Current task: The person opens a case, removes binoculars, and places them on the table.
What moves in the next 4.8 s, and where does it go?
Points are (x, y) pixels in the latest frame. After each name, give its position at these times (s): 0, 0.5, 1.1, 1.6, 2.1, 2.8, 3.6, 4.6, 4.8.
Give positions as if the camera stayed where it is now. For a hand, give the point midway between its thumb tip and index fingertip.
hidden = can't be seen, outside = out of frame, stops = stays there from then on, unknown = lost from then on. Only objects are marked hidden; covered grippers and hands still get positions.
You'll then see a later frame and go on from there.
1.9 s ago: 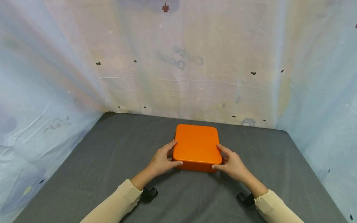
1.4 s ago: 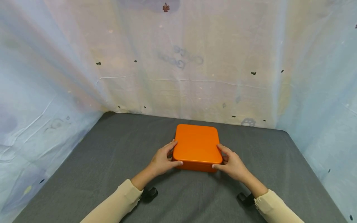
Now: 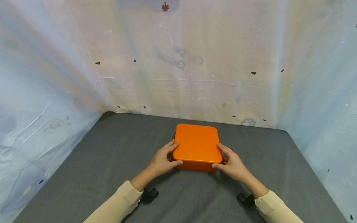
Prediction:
orange square lid: (197, 142) (197, 143) (197, 141) (197, 141) (197, 141) (196, 136) (190, 129) (181, 126) (179, 125)
left hand: (178, 153) (178, 153) (178, 151) (178, 152) (177, 151) (176, 146) (169, 142) (160, 137) (158, 137)
right hand: (213, 155) (212, 155) (213, 153) (212, 155) (212, 153) (212, 148) (207, 142) (198, 138) (196, 137)

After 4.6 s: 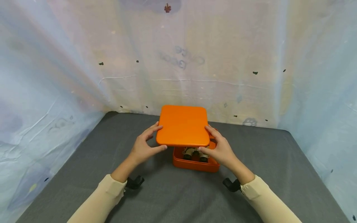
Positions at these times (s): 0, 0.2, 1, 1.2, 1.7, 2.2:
orange square lid: (183, 125) (181, 125) (171, 123) (169, 122) (162, 123) (155, 125)
left hand: (162, 137) (160, 136) (149, 135) (146, 135) (139, 135) (131, 138)
right hand: (200, 138) (197, 137) (188, 135) (185, 135) (178, 135) (170, 138)

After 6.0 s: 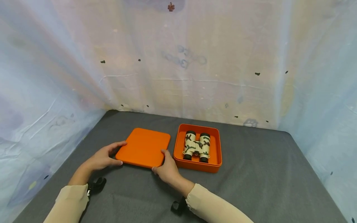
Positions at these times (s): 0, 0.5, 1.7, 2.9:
left hand: (122, 153) (123, 153) (127, 147) (170, 143)
right hand: (154, 160) (153, 161) (151, 163) (173, 166)

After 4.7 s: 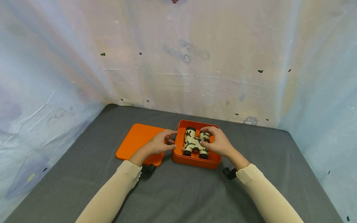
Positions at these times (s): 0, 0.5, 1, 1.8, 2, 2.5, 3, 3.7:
right hand: (198, 137) (195, 142) stops

